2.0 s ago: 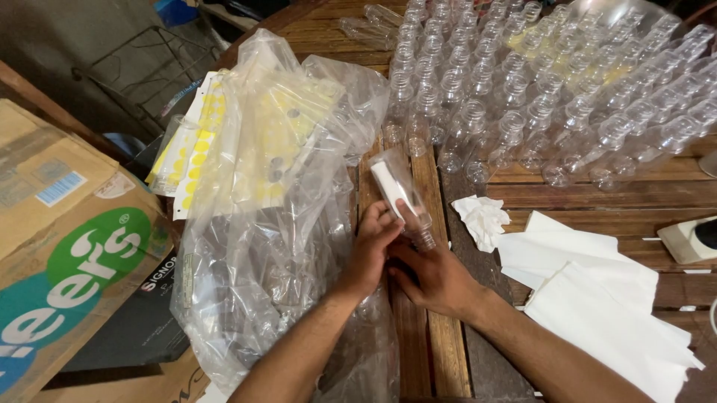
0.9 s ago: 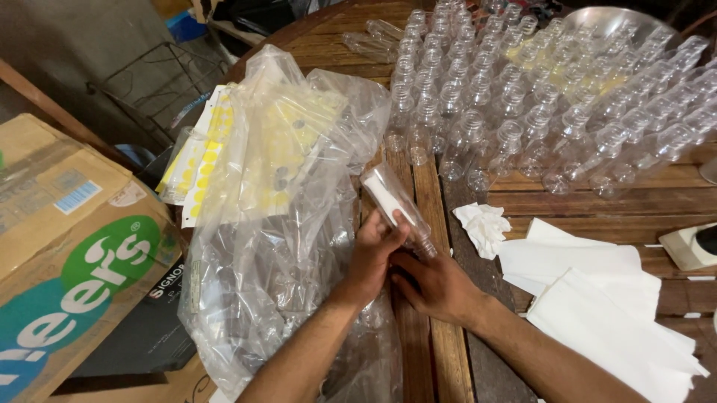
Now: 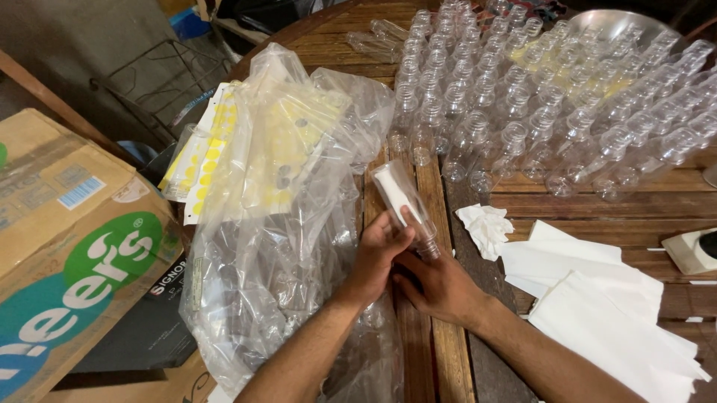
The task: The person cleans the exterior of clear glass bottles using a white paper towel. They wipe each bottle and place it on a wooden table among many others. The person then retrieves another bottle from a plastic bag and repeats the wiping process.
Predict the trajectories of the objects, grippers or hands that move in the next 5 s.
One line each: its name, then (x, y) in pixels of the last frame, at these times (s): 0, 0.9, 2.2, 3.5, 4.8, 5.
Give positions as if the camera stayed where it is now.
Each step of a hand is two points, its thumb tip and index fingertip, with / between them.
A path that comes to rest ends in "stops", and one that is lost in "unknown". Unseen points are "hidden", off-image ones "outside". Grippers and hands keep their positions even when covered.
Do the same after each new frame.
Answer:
left hand: (419, 233)/(418, 217) (410, 230)/(409, 213) (413, 232)/(414, 212) (426, 253)/(411, 209) (412, 231)/(407, 207) (417, 231)/(406, 205)

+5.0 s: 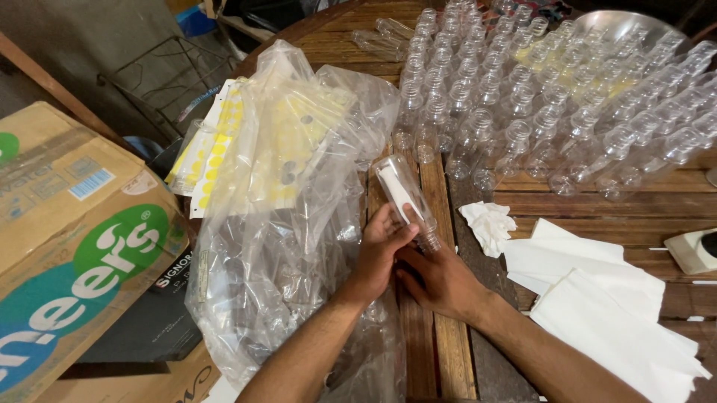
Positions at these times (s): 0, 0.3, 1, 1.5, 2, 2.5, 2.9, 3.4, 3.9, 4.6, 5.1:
clear empty bottle: (406, 201) (402, 200) (397, 200) (392, 200) (388, 197) (390, 196) (385, 194) (403, 193) (412, 199) (412, 201) (406, 201)
folded white paper towel strip: (398, 193) (394, 194) (390, 196) (387, 200) (380, 198) (380, 197) (377, 197) (396, 193) (403, 195) (402, 195) (397, 198)
left hand: (422, 229)/(411, 203) (413, 225)/(403, 198) (415, 221)/(403, 196) (411, 215)/(400, 195) (402, 209)/(389, 188) (396, 204)/(388, 187) (385, 201)/(384, 188) (413, 216)/(411, 199) (419, 222)/(415, 202) (413, 218)/(417, 202) (421, 222)/(419, 198)
right hand: (399, 274)/(394, 261) (396, 272)/(393, 259) (393, 274)/(388, 259) (396, 271)/(390, 258) (394, 272)/(389, 261) (391, 271)/(385, 248) (391, 269)/(386, 245) (390, 271)/(386, 250) (386, 266)/(386, 239) (386, 265)/(387, 242) (386, 269)/(388, 249)

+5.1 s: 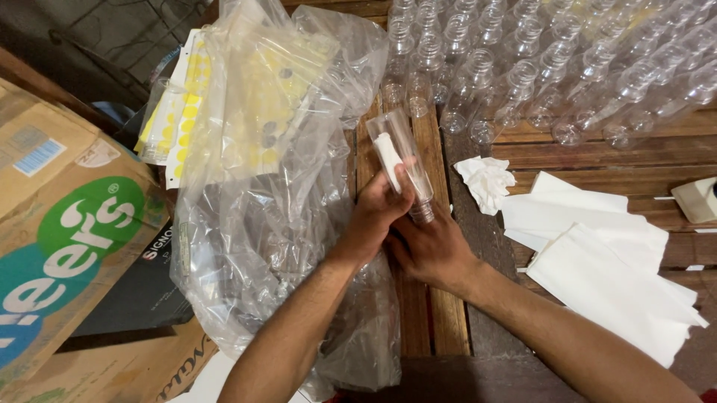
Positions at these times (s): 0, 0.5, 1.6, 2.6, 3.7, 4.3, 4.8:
clear empty bottle: (400, 163) (404, 161) (386, 160) (379, 141) (376, 142) (369, 163) (337, 148)
folded white paper towel strip: (390, 160) (393, 160) (378, 168) (382, 161) (385, 161) (379, 175) (409, 224)
left hand: (416, 187)/(415, 159) (405, 188)/(412, 161) (406, 178)/(396, 153) (370, 164)/(392, 153) (404, 186)/(395, 158) (404, 191)/(396, 154) (378, 172)/(360, 153)
right hand: (381, 238)/(381, 217) (381, 235)/(384, 222) (372, 256)/(374, 238) (378, 256)/(374, 238) (381, 250)/(381, 237) (406, 226)/(402, 222) (428, 212)/(426, 201)

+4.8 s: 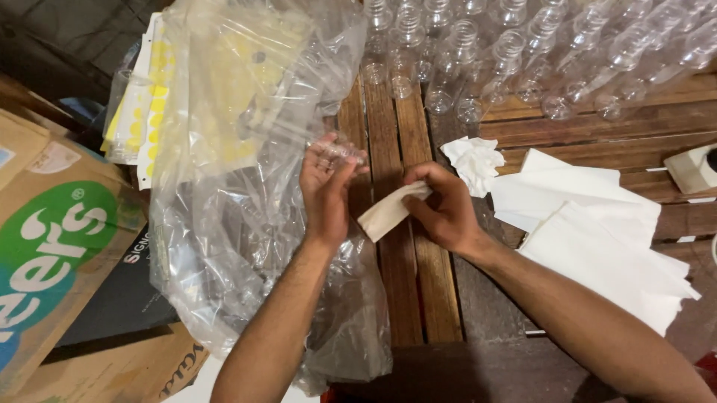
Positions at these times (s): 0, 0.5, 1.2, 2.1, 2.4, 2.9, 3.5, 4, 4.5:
clear empty bottle: (308, 134) (328, 150) (340, 136) (348, 156) (356, 155) (352, 156) (358, 160) (355, 167) (357, 168)
folded white paper towel strip: (390, 210) (421, 248) (437, 261) stops
crumpled white paper towel: (473, 162) (473, 162) (446, 168) (407, 171) (411, 176) (413, 177) (432, 161) (423, 171) (423, 166)
left hand: (353, 158)/(335, 139) (365, 165)/(345, 147) (382, 168)/(358, 140) (390, 173)/(378, 150) (397, 183)/(381, 149) (396, 181)/(385, 144) (397, 178)/(385, 147) (394, 183)/(381, 148) (399, 187)/(381, 151)
right hand: (409, 197)/(406, 185) (421, 219)/(410, 221) (454, 180)/(444, 170) (398, 183)/(389, 152) (405, 186)/(399, 157) (400, 186)/(392, 159) (440, 157)/(418, 164) (418, 174)/(414, 191) (416, 166)/(421, 200)

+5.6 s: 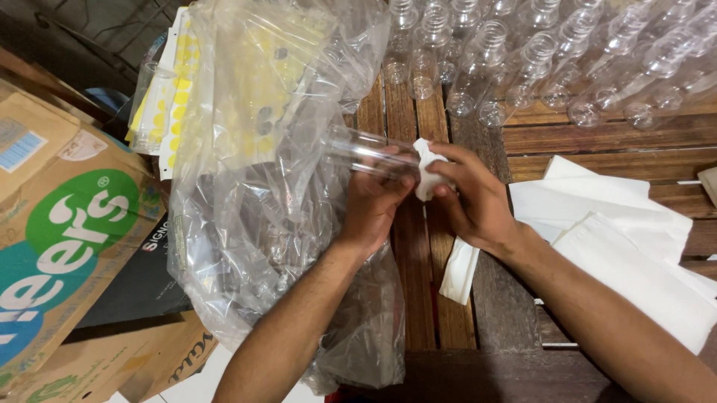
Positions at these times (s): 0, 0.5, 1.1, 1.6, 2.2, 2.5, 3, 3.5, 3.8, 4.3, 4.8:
clear empty bottle: (373, 156) (384, 137) (431, 192) (433, 180) (432, 177) (432, 193) (439, 190) (444, 185) (447, 185) (429, 186) (358, 158)
crumpled white paper towel: (428, 169) (420, 186) (441, 161) (471, 145) (414, 188) (449, 158) (457, 156) (459, 149) (476, 148) (439, 165) (390, 189)
left hand: (414, 176)/(398, 148) (403, 166)/(418, 148) (412, 190)/(435, 195) (411, 180)/(434, 167) (406, 166)/(421, 150) (419, 186)/(427, 166) (431, 189)/(433, 162) (442, 210)/(437, 170) (450, 216)/(431, 167) (447, 214)/(412, 163) (391, 175)/(354, 146)
right hand: (438, 185)/(429, 171) (432, 189)/(420, 187) (469, 145)/(455, 150) (483, 142)/(469, 146) (433, 205)/(420, 206) (467, 159)/(444, 172) (477, 148)/(455, 147) (476, 134)/(452, 144) (499, 150)/(475, 157) (446, 191)/(442, 186) (383, 219)/(378, 194)

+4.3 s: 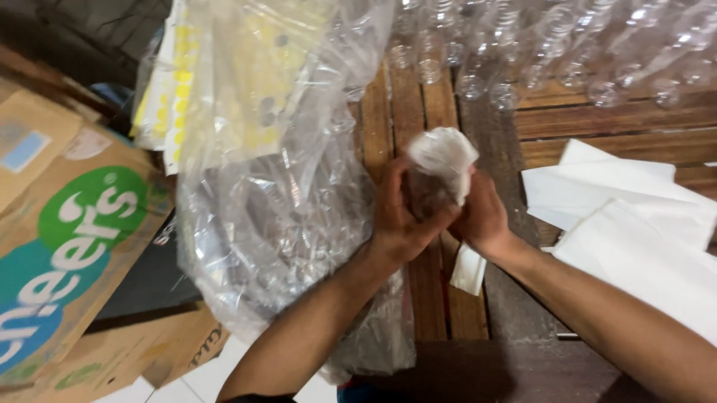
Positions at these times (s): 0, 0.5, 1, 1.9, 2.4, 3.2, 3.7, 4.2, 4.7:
clear empty bottle: (435, 179) (360, 153) (468, 89) (413, 47) (380, 56) hidden hidden hidden hidden
crumpled white paper towel: (445, 157) (394, 183) (419, 145) (289, 268) (258, 287) (336, 224) (375, 223) (385, 240) (420, 212)
large clear plastic bag of bottles: (278, 170) (278, 170) (278, 170) (278, 170) (278, 170) (245, 215) (266, 192) (261, 210) (279, 202)
left hand: (454, 209)/(416, 157) (394, 170)/(355, 140) (471, 150)/(400, 55) (381, 61)/(438, 2) (367, 88)/(388, 26) (251, 280)/(239, 263) (291, 264)/(284, 230) (357, 240)/(358, 231) (333, 267)/(330, 255)
right hand: (452, 184)/(449, 178) (388, 215)/(382, 189) (413, 178)/(427, 196) (283, 283)/(278, 253) (260, 302)/(269, 270) (345, 248)/(360, 238) (386, 238)/(383, 234) (365, 270)/(364, 242) (409, 235)/(404, 237)

